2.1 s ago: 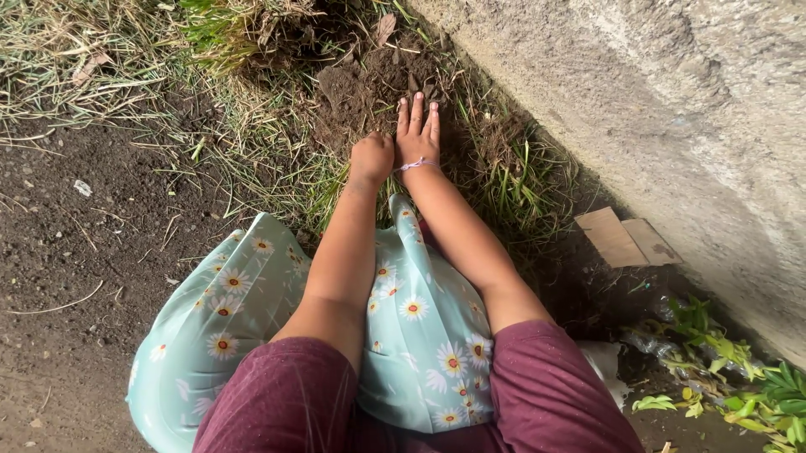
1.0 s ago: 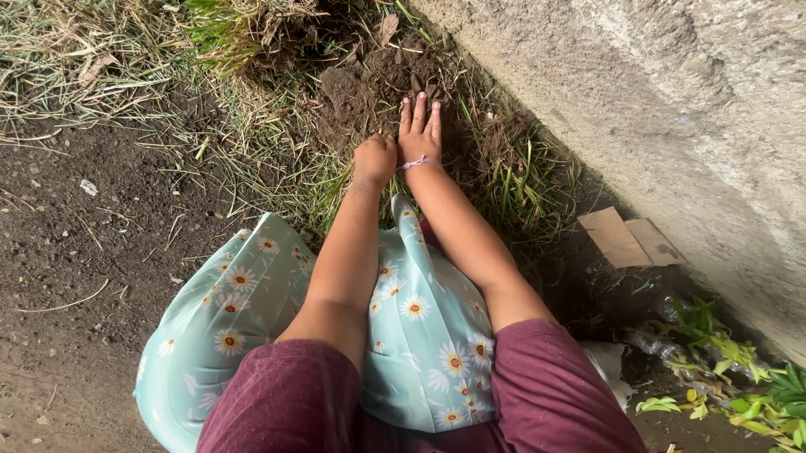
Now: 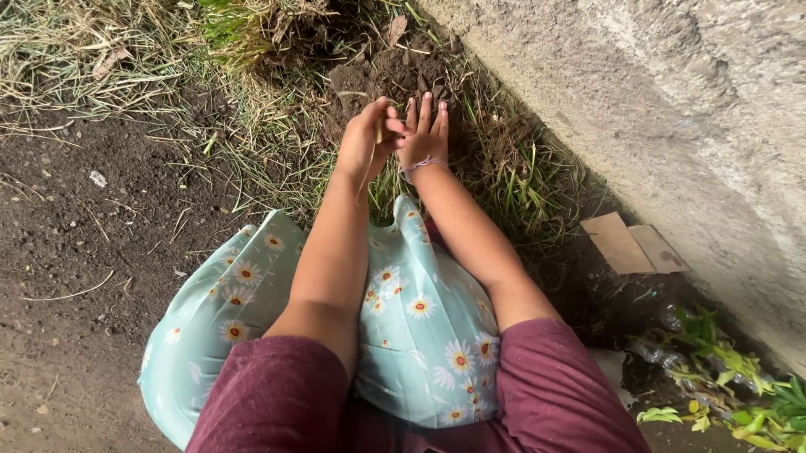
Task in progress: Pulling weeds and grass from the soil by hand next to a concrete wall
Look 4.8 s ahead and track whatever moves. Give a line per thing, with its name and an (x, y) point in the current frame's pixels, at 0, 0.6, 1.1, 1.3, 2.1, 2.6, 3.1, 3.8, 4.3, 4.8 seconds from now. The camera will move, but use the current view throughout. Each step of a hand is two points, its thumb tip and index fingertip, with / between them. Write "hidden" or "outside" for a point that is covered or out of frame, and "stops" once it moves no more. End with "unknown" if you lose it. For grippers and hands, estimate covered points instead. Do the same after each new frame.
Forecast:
thin strand of grass: (379, 131) (403, 91) (382, 122) (384, 122) (387, 131) (386, 134) (387, 136) (386, 138) (386, 141) (378, 146)
left hand: (383, 97)/(396, 115) (434, 98)/(422, 79) (392, 140)/(387, 137) (394, 139)/(390, 145) (393, 148)/(390, 151) (402, 139)/(394, 156) (405, 137)/(398, 155) (404, 140)/(401, 155) (400, 137)/(398, 150) (397, 147)/(392, 165)
right hand: (399, 139)/(414, 100) (393, 128)/(410, 94) (414, 142)/(413, 96) (409, 160)/(414, 96) (416, 138)/(407, 100) (398, 141)/(409, 104) (414, 139)/(408, 102) (416, 139)/(408, 101) (413, 141)/(409, 102) (405, 137)/(416, 96)

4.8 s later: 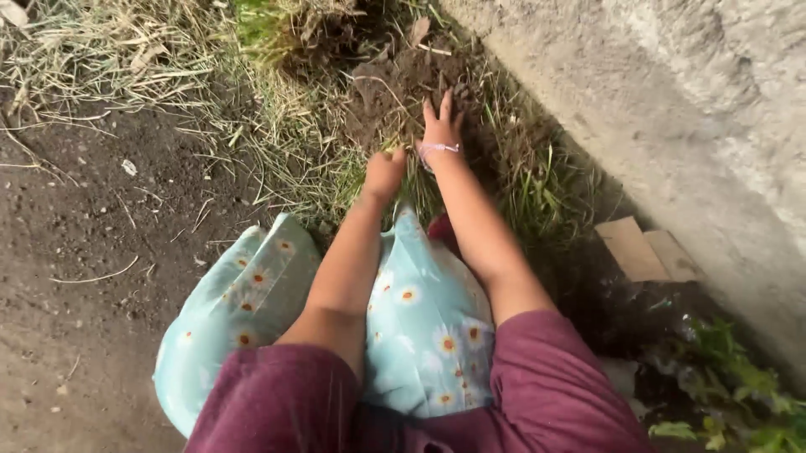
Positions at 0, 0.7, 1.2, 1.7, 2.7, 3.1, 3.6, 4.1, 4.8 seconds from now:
thin strand of grass: (389, 148) (389, 103) (405, 124) (453, 149) (555, 147) hidden hidden hidden hidden
tuft of green grass: (407, 186) (407, 186) (407, 186) (407, 186) (407, 186) (415, 189) (399, 170) (400, 169) (395, 163)
left hand: (408, 150)/(402, 168) (379, 111)/(389, 130) (425, 128)/(420, 140) (460, 138)/(467, 143) (470, 199)/(469, 197) (427, 134)/(432, 135) (378, 133)/(380, 128) (396, 131)/(395, 132) (390, 131)/(383, 129)
right hand: (416, 140)/(428, 100) (411, 141)/(427, 95) (418, 138)/(418, 117) (473, 130)/(470, 131) (553, 151)/(555, 140) (553, 148)/(554, 132) (427, 135)/(427, 124) (411, 165)/(408, 159) (400, 139)/(403, 138)

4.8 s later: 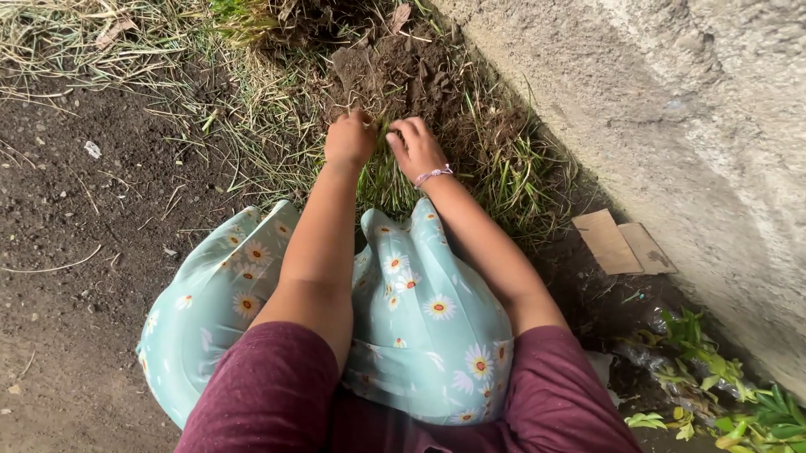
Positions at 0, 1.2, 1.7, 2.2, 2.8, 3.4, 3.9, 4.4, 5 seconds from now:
tuft of green grass: (383, 157) (388, 155) (391, 152) (392, 154) (391, 156) (393, 138) stops
left hand: (378, 126)/(370, 123) (386, 131)/(374, 125) (390, 132)/(390, 132) (401, 125)/(402, 131) (402, 127)/(399, 138) (410, 94)/(405, 108) (387, 89)/(398, 112) (385, 156)/(386, 120) (390, 160)/(388, 129)
right hand: (389, 132)/(391, 131) (394, 142)/(405, 87) (407, 150)/(407, 88) (397, 123)/(408, 89) (393, 131)/(407, 97) (389, 131)/(399, 92) (385, 106)/(399, 107) (393, 108)/(396, 112) (387, 115)/(384, 84)

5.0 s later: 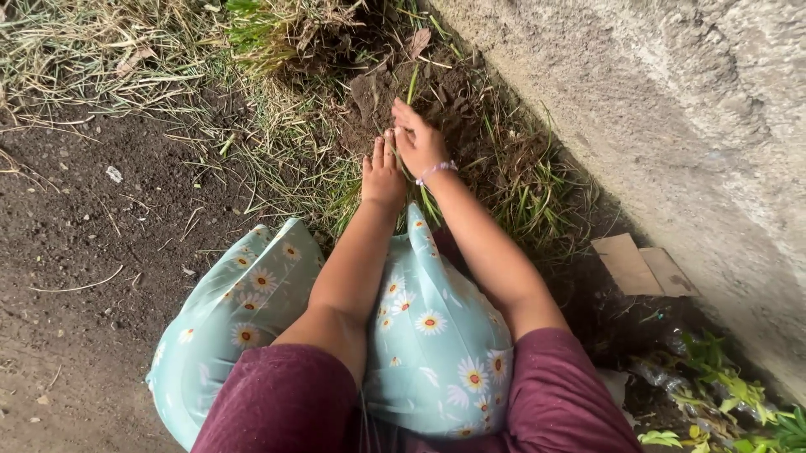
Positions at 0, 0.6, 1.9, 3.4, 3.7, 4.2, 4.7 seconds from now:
left hand: (402, 177)/(401, 145) (403, 176)/(397, 138) (408, 178)/(401, 138) (403, 169)/(403, 134) (403, 173)/(404, 135) (404, 173)/(404, 133) (393, 149)/(392, 140)
right hand: (400, 135)/(397, 103) (401, 132)/(414, 128) (399, 128)/(424, 116) (418, 116)/(418, 127) (409, 130)/(424, 119) (418, 115)/(424, 120) (413, 119)/(427, 114)

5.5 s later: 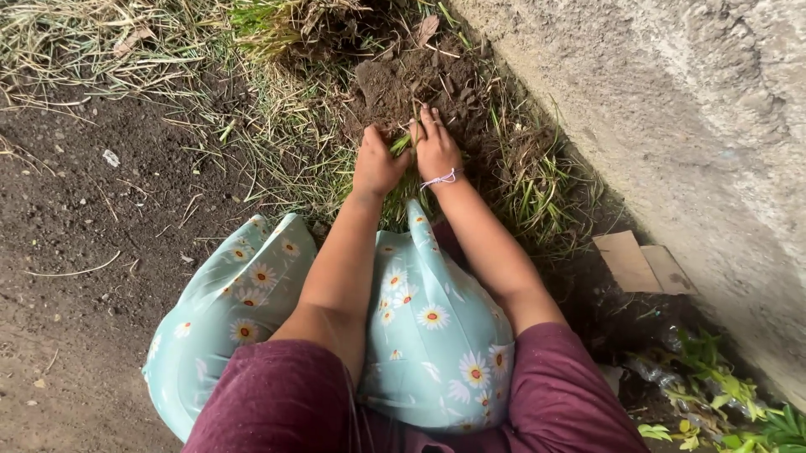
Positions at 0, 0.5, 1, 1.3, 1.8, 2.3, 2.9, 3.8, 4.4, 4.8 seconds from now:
tuft of green grass: (402, 151) (412, 155) (411, 155) (408, 152) (406, 163) (410, 165) stops
left hand: (412, 153)/(385, 133) (399, 157)/(391, 142) (389, 142)/(385, 139) (402, 128)/(399, 123) (409, 162)/(401, 150) (409, 159)/(409, 149) (409, 161)/(406, 149) (411, 150)/(407, 150) stops
right hand: (413, 125)/(421, 112) (410, 122)/(420, 114) (407, 127)/(421, 118) (418, 146)/(418, 106) (424, 132)/(416, 102) (422, 125)/(414, 101) (419, 124)/(413, 101) (419, 126)/(412, 100) (428, 131)/(421, 104) (429, 131)/(422, 104)

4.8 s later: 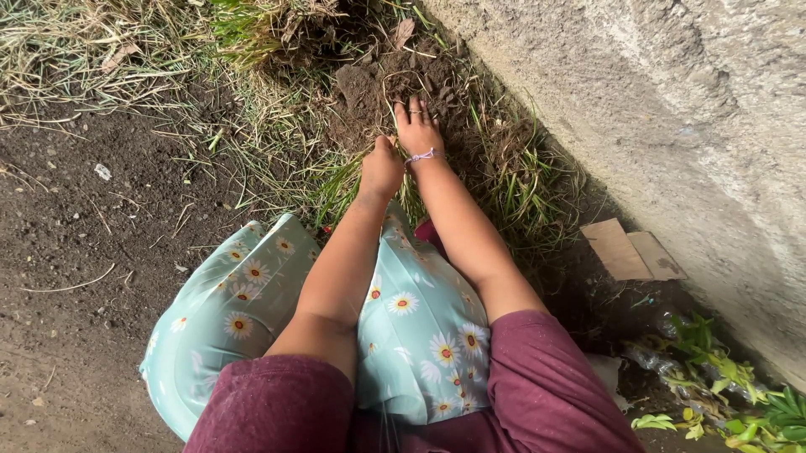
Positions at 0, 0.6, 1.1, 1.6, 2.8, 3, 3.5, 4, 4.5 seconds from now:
tuft of green grass: (398, 164) (397, 164) (398, 163) (397, 145) (398, 157) stops
left hand: (398, 150)/(395, 151) (398, 148)/(396, 151) (400, 127)/(410, 137) (389, 133)/(383, 119) (396, 142)/(392, 148) (396, 144)/(391, 149) (396, 147)/(392, 153) (393, 145)/(389, 152) (397, 140)/(388, 155)
right hand: (415, 131)/(406, 105) (407, 128)/(400, 103) (387, 146)/(399, 101) (401, 146)/(400, 99) (412, 124)/(403, 96) (411, 124)/(403, 96) (413, 127)/(405, 95) (414, 132)/(407, 98) (399, 133)/(392, 114)

